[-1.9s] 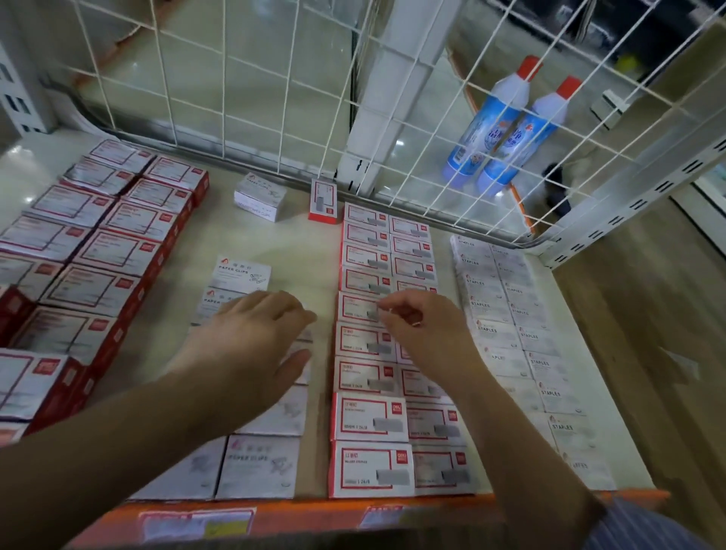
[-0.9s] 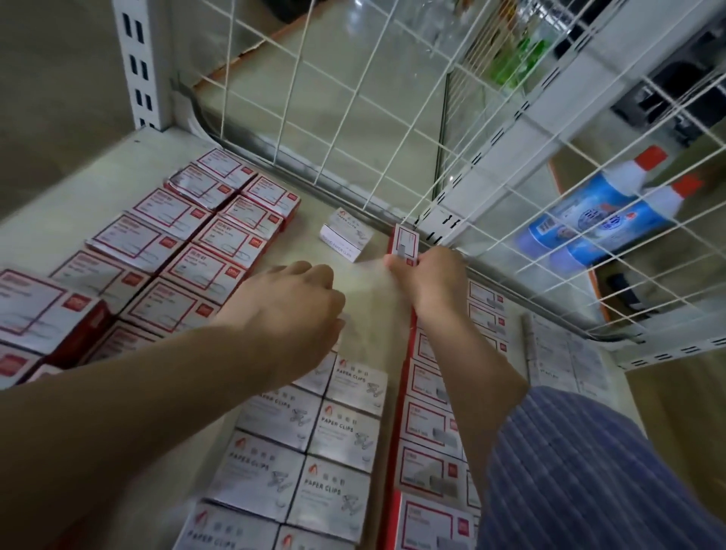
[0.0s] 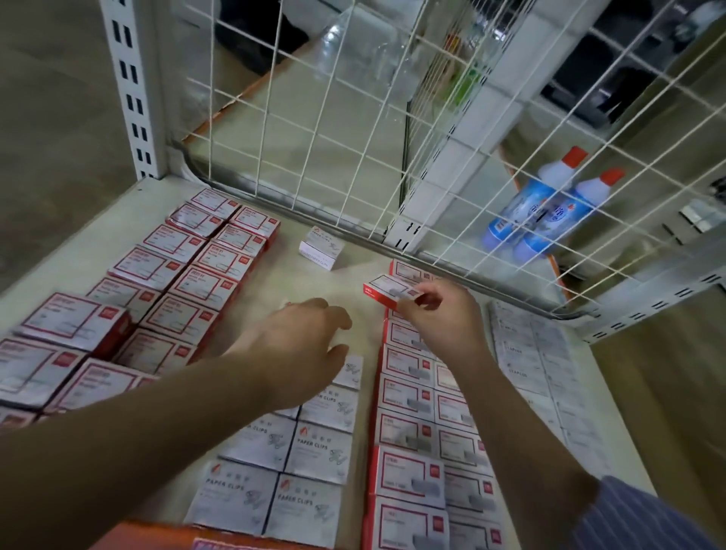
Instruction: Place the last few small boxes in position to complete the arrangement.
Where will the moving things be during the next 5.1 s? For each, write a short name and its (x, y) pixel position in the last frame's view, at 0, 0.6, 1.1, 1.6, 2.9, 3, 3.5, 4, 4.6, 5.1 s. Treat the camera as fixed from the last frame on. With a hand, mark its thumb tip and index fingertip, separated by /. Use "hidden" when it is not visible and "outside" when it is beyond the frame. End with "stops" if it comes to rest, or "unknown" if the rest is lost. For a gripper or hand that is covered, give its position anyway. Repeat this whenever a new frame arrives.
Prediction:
small red and white staple box: (391, 290) (401, 366) (396, 369) (397, 366) (481, 456) (478, 454) (479, 483) (478, 524) (481, 543) (479, 547)
left hand: (353, 330)/(363, 304) (369, 346)/(375, 351) (366, 380)/(362, 358) (366, 375)/(368, 355) (454, 543)/(451, 510) outside/(444, 516) outside/(436, 529) outside/(461, 509) outside/(449, 513) (466, 532)/(470, 478)
right hand: (398, 296)/(404, 292) (405, 390)/(418, 347) (413, 387)/(416, 340) (410, 385)/(412, 344) (497, 473)/(494, 442) (493, 464)/(489, 427) (471, 490)/(460, 440) (465, 535)/(455, 477) outside/(467, 515) outside/(473, 528)

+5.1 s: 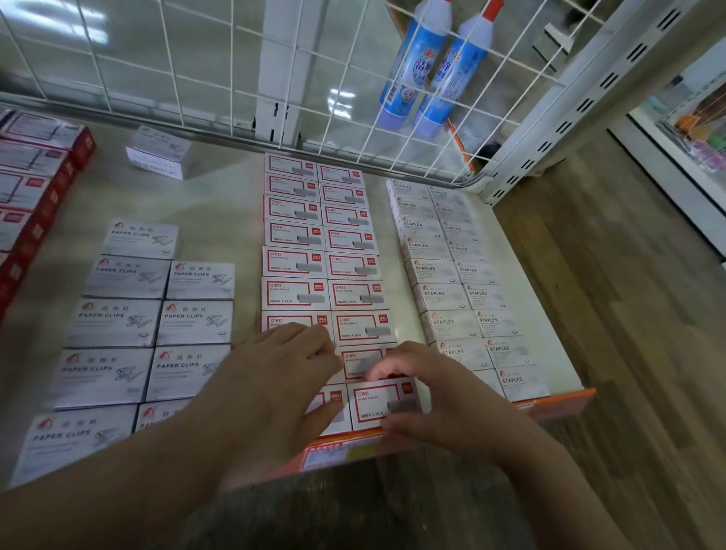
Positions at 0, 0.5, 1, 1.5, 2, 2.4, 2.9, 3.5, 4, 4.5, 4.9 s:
small white paper clips box: (159, 152) (159, 152) (159, 152) (159, 152) (159, 151) (175, 154) (173, 217) (168, 228) (191, 218) (214, 219) (220, 225)
left hand: (360, 394)/(364, 348) (332, 436)/(338, 397) (268, 300)/(280, 257) (160, 230)/(169, 207) (157, 219)/(168, 215) (127, 214)/(132, 174) (141, 224)/(154, 192) (149, 250)/(132, 215) (150, 242)/(144, 199) (161, 254)/(190, 223) (163, 258)/(192, 240)
right hand: (368, 422)/(362, 388) (363, 400)/(359, 358) (313, 298)/(301, 280) (234, 203)/(227, 188) (163, 165)/(186, 152) (184, 168)/(192, 155) (193, 241)/(184, 199) (196, 256)/(179, 189) (212, 245)/(198, 190) (225, 229)/(219, 198) (226, 210)/(224, 186)

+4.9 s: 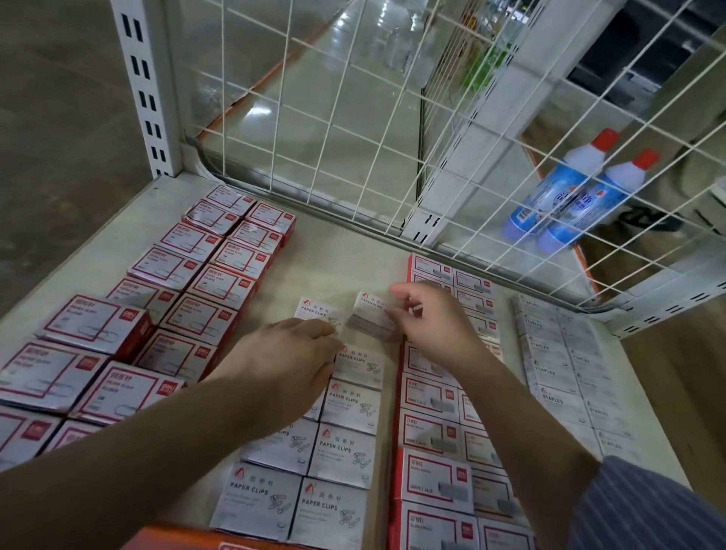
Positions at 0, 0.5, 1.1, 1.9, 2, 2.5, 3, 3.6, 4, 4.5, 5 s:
small white paper clips box: (375, 315) (368, 331) (366, 332) stops
left hand: (346, 345)/(361, 329) (350, 356)/(369, 332) (350, 355)/(369, 332) (346, 356)/(367, 329) (344, 347)/(362, 320) (351, 334)/(359, 299) (349, 341)/(364, 315) (238, 243)/(245, 236) (223, 218)/(239, 207) (251, 209)/(262, 190) (242, 210)/(258, 197)
right hand: (385, 304)/(384, 281) (369, 327)/(363, 300) (366, 326)/(358, 302) (365, 327)/(359, 301) (365, 326)/(360, 301) (374, 322)/(369, 297) (379, 319)/(370, 293) (311, 263)/(307, 238) (285, 230)/(288, 207) (271, 227)/(281, 206) (267, 227)/(267, 210)

